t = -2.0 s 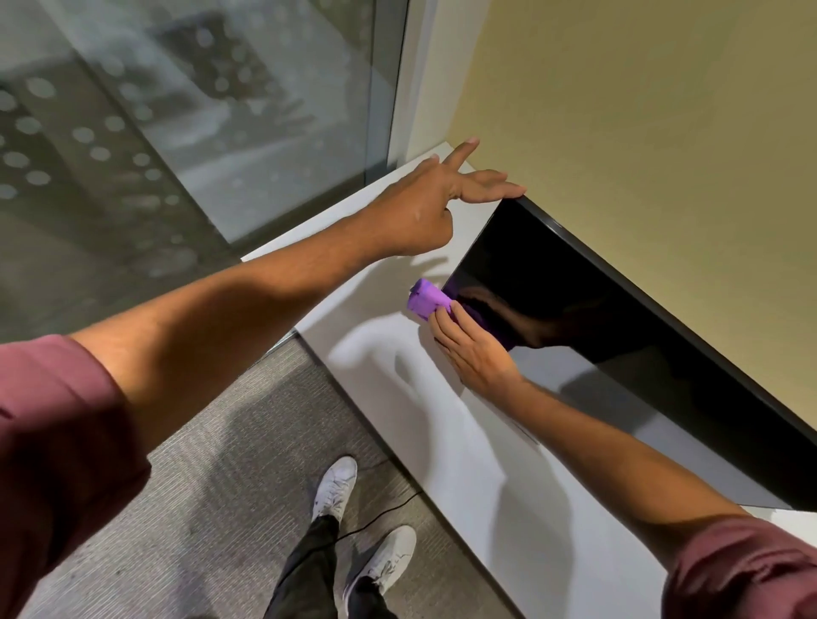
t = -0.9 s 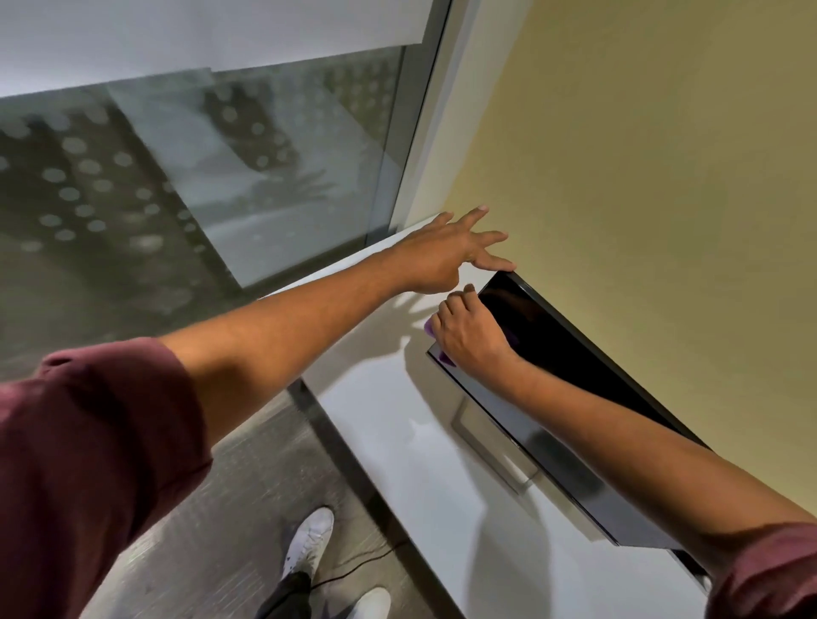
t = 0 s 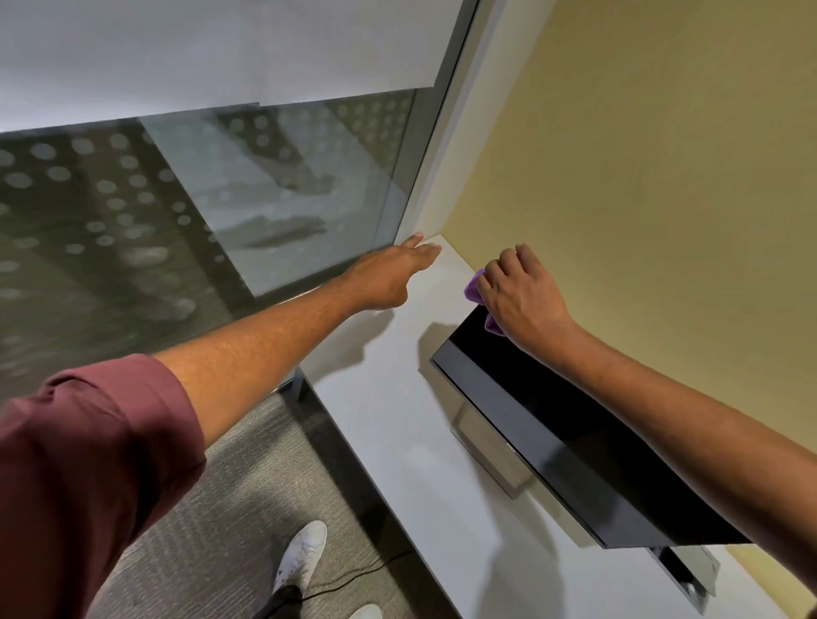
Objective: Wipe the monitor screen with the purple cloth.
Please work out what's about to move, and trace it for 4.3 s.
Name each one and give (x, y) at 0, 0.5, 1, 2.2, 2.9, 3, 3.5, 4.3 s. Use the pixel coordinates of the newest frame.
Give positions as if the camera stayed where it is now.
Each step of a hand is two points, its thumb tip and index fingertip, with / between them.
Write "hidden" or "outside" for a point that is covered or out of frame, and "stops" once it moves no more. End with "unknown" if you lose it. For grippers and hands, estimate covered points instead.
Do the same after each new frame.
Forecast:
purple cloth: (483, 297) (455, 332) (431, 366) (514, 440) (585, 511) (591, 517) (611, 556) (524, 321)
left hand: (376, 278)/(435, 248) (373, 277)/(430, 247) (397, 272)/(453, 249) (475, 294)/(529, 296) (494, 302)/(522, 298) (493, 304)/(522, 298) (485, 300)/(525, 296) (478, 284)/(526, 308)
right hand: (500, 309)/(508, 284) (461, 338)/(471, 314) (439, 363)/(436, 345) (499, 457)/(479, 436) (579, 542)/(558, 511) (593, 557)/(574, 523) (647, 614)/(628, 583) (508, 372)/(517, 319)

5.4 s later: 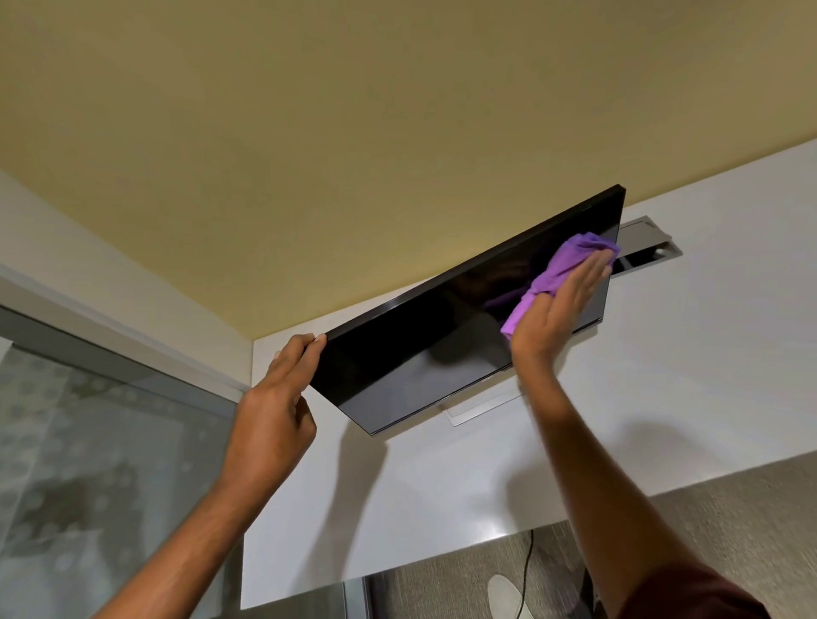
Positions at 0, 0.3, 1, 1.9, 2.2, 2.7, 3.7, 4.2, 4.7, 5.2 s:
purple cloth: (558, 274) (566, 325) (370, 431) (448, 428) (439, 433) (433, 433) (516, 394) (517, 388) (511, 391) (417, 466)
left hand: (280, 415)/(322, 340) (278, 414)/(319, 338) (273, 418)/(315, 338) (280, 414)/(314, 337) (282, 415)/(314, 337) (285, 414)/(315, 337) (294, 411)/(315, 339) stops
right hand: (552, 296)/(596, 260) (580, 318)/(598, 316) (405, 417)/(363, 425) (482, 475)/(472, 428) (467, 494)/(452, 432) (436, 431)/(437, 420) (522, 407)/(531, 379) (517, 385)/(526, 384) (508, 430)/(517, 391) (442, 493)/(423, 463)

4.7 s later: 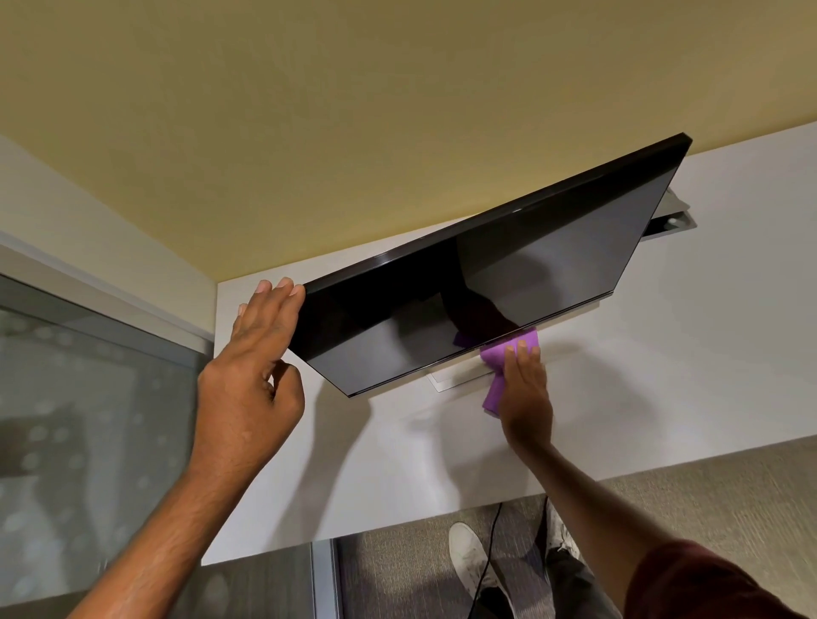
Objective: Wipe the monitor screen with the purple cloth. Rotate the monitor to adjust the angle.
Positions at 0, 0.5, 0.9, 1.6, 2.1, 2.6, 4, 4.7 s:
purple cloth: (506, 361) (399, 433) (392, 437) (403, 489) stops
black Dell monitor: (488, 276) (488, 276) (488, 276) (488, 276) (462, 293) (461, 293) (465, 301) (469, 308)
left hand: (266, 372)/(292, 294) (267, 374)/(292, 292) (268, 373)/(294, 289) (265, 356)/(297, 298) (255, 315)/(260, 305) (256, 323)/(259, 313) (306, 406)/(316, 400) (385, 466)/(393, 456)
right hand: (495, 399)/(509, 360) (423, 461)/(404, 429) (414, 464)/(403, 430) (558, 261)/(548, 256) (631, 175)/(626, 180) (649, 176)/(626, 180) (566, 136)/(582, 109) (500, 83)/(511, 94)

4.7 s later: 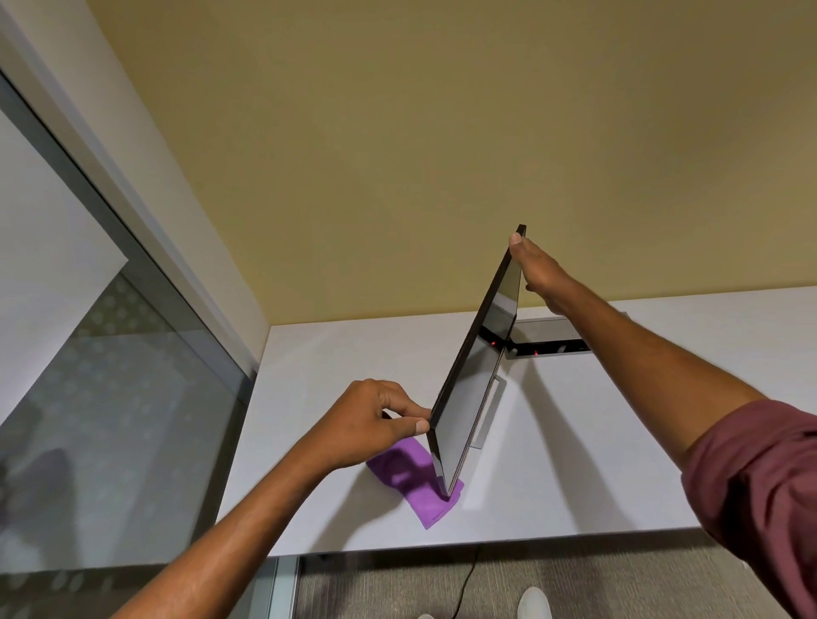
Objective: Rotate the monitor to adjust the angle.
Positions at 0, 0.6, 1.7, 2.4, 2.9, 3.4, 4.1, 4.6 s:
black Dell monitor: (476, 364) (480, 357) (487, 350) (487, 348) (486, 346) (486, 346) (482, 343) (476, 339)
left hand: (425, 422)/(431, 416) (473, 446)/(481, 429) (528, 441)/(534, 423) (420, 290)/(425, 276) (419, 251)/(459, 228) (414, 250)/(456, 231) (405, 252)/(441, 234) (376, 257)/(407, 240)
right hand: (513, 233)/(518, 238) (483, 218)/(481, 229) (456, 232)/(453, 238) (514, 384)/(525, 321) (525, 429)/(537, 364) (528, 430)/(544, 369) (549, 422)/(566, 373) (580, 390)/(594, 357)

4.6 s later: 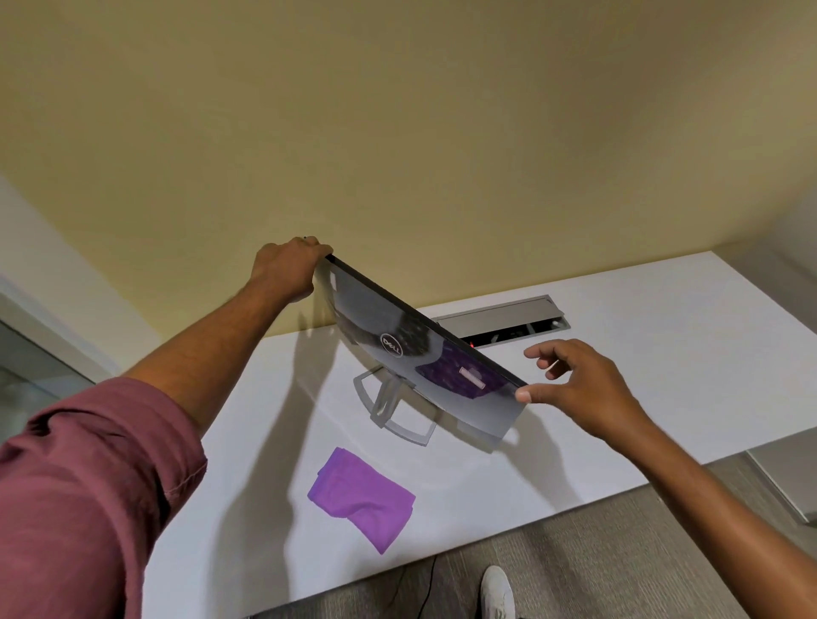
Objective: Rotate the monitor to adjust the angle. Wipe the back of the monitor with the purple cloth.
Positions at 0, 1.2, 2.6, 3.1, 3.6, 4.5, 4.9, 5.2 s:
purple cloth: (363, 496) (363, 496) (363, 496) (363, 496) (345, 482) (354, 419) (346, 320) (391, 305)
black Dell monitor: (411, 350) (396, 338) (394, 336) (396, 329) stops
left hand: (289, 273)/(324, 250) (247, 325)/(276, 295) (245, 357)/(274, 326) (239, 362)/(275, 328) (224, 362)/(272, 327) (221, 374)/(268, 329) (228, 388)/(269, 332) (226, 390)/(267, 332)
right hand: (519, 397)/(529, 361) (526, 312)/(531, 301) (510, 269)/(509, 260) (393, 458)/(387, 406) (350, 542)/(332, 482) (379, 436)/(343, 412) (376, 338)/(326, 317) (411, 312)/(368, 290)

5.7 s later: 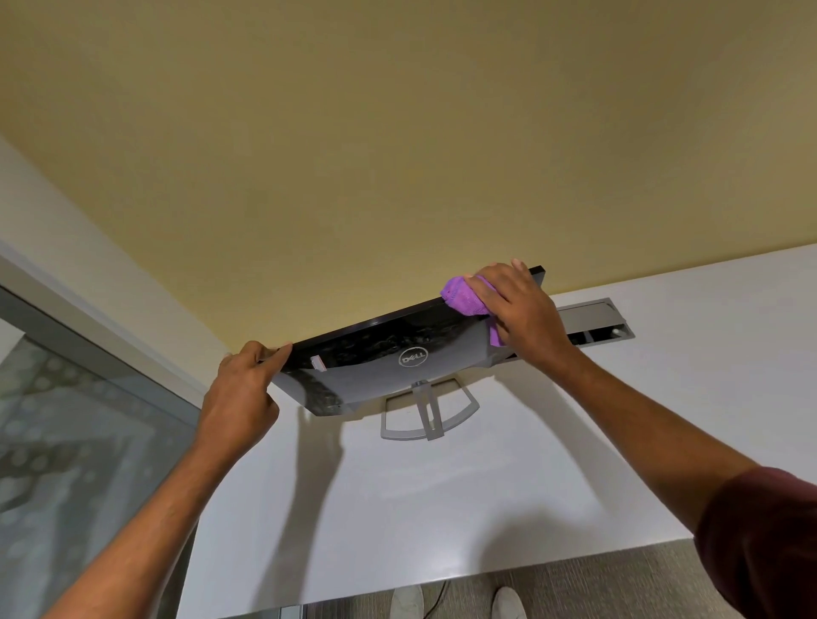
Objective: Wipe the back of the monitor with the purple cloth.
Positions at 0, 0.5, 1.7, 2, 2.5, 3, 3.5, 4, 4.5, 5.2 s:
purple cloth: (475, 301) (398, 326) (519, 315) (506, 333) (503, 331) (459, 308) (426, 323) (435, 315) (497, 306) (494, 349)
left hand: (241, 406)/(282, 350) (241, 407)/(283, 351) (246, 410)/(287, 354) (244, 408)/(285, 352) (247, 409)/(286, 353) (263, 403)/(290, 351) (337, 381)/(343, 327) (379, 381)/(391, 310) stops
right hand: (503, 312)/(477, 275) (424, 315)/(392, 299) (533, 297)/(548, 271) (518, 326)/(530, 311) (513, 326)/(541, 305) (448, 331)/(474, 299) (415, 352)/(435, 315) (424, 337)/(452, 306) (488, 307)/(519, 302) (526, 336)/(507, 337)

